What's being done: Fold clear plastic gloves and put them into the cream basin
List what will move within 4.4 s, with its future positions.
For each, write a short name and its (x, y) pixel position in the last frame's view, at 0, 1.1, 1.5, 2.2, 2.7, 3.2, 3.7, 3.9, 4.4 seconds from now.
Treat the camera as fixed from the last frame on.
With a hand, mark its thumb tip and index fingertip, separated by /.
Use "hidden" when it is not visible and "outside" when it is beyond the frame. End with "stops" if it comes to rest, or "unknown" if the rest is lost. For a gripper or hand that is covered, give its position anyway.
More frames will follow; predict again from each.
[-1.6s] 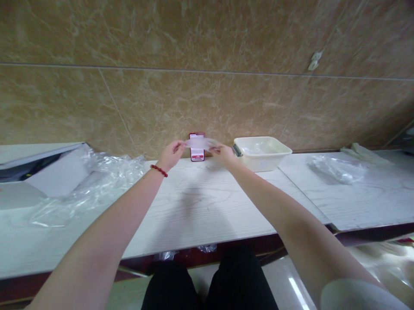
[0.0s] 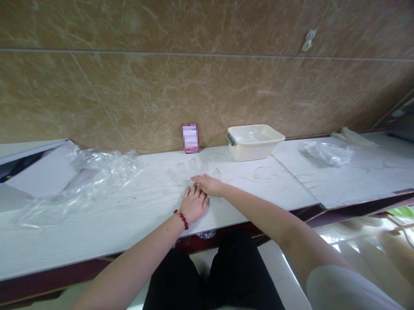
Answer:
clear plastic glove: (193, 179) (198, 178) (197, 178) (196, 179) (198, 183) (203, 181) (202, 178) (205, 179) (202, 181)
left hand: (208, 200)/(208, 191) (199, 176)/(201, 168) (198, 176)/(200, 166) (191, 180)/(190, 170) (192, 184)/(187, 171) (206, 176)/(202, 168) (215, 187)/(215, 178) (206, 175)/(207, 169) (203, 170)/(207, 171)
right hand: (198, 185)/(191, 180) (203, 173)/(200, 167) (201, 173)/(200, 165) (200, 172)/(202, 163) (213, 161)/(212, 156) (222, 168)/(224, 169) (222, 169)/(222, 170) (216, 170)/(217, 170) (206, 177)/(208, 177)

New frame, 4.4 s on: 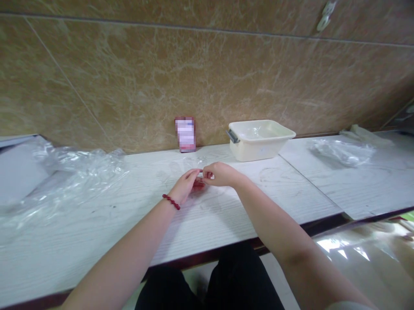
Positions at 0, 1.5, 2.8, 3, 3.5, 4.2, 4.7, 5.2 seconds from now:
left hand: (199, 172)/(204, 172) (196, 186)/(199, 182) (193, 181)/(196, 178) (193, 181)/(196, 177) (191, 181)/(195, 178) (207, 196)/(206, 184) (196, 190)/(191, 182) (162, 174)/(161, 175)
right hand: (203, 180)/(206, 180) (216, 186)/(210, 178) (215, 192)/(207, 179) (215, 192)/(207, 179) (215, 193)/(207, 178) (216, 194)/(208, 179) (219, 195)/(208, 179) (217, 177)/(215, 165)

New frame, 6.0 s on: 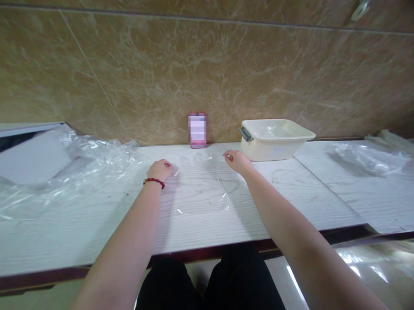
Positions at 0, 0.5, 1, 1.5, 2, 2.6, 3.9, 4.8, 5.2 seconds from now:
left hand: (171, 166)/(171, 167) (178, 164)/(172, 158) (175, 171)/(174, 163) (184, 165)/(181, 159) (181, 162)/(180, 161) (181, 181)/(179, 178) (183, 179)/(183, 169) (184, 179)/(183, 169) (183, 183)/(183, 169)
right hand: (227, 157)/(224, 156) (222, 159)/(218, 158) (221, 160)/(217, 159) (201, 167)/(197, 159) (196, 169)/(194, 169) (200, 169)/(197, 168) (199, 171)/(192, 174) (200, 170)/(194, 172) (201, 170)/(196, 172)

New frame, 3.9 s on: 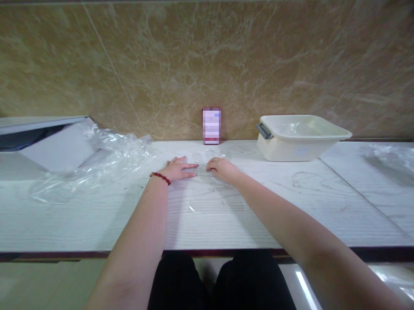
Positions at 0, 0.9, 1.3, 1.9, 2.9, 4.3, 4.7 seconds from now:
left hand: (196, 175)/(195, 165) (196, 176)/(196, 166) (196, 180)/(196, 165) (193, 182)/(195, 165) (193, 175)/(194, 165) (191, 167)/(192, 160) (188, 160)/(189, 159)
right hand: (212, 169)/(205, 171) (213, 168)/(207, 169) (214, 168)/(208, 169) (214, 169)/(208, 170) (220, 171)/(207, 170) (219, 163)/(216, 156) (215, 194)/(212, 189)

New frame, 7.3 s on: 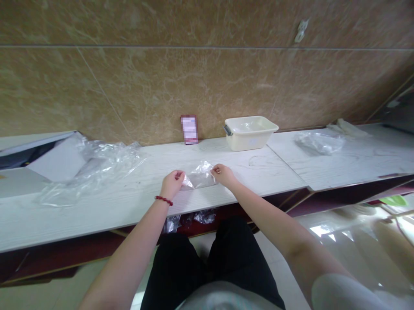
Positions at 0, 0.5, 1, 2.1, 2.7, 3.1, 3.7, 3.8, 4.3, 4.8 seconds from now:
clear plastic glove: (199, 176) (197, 171) (196, 170) (196, 171) (198, 172) (196, 173) (191, 174) stops
left hand: (185, 174)/(185, 175) (184, 170)/(182, 171) (184, 168)/(183, 168) (184, 172)/(185, 164) (195, 174)/(193, 167) (194, 176)/(193, 167) (182, 177)/(180, 170) (173, 176)/(173, 174) (178, 180)/(179, 183) (178, 181)/(177, 181)
right hand: (212, 171)/(212, 172) (210, 165)/(211, 166) (211, 165)/(211, 164) (209, 167)/(207, 162) (209, 166)/(207, 163) (196, 170)/(195, 164) (198, 171)/(204, 161) stops

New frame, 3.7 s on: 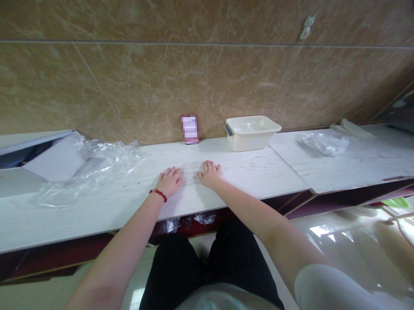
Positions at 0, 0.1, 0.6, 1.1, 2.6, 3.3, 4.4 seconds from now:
clear plastic glove: (191, 175) (191, 175) (191, 175) (191, 172) (198, 172) (200, 174) (206, 156)
left hand: (182, 177)/(180, 170) (173, 177)/(173, 175) (178, 180)/(178, 184) (178, 182)/(177, 182) (195, 173)/(193, 165) (192, 174)/(186, 164) (196, 161)/(201, 163)

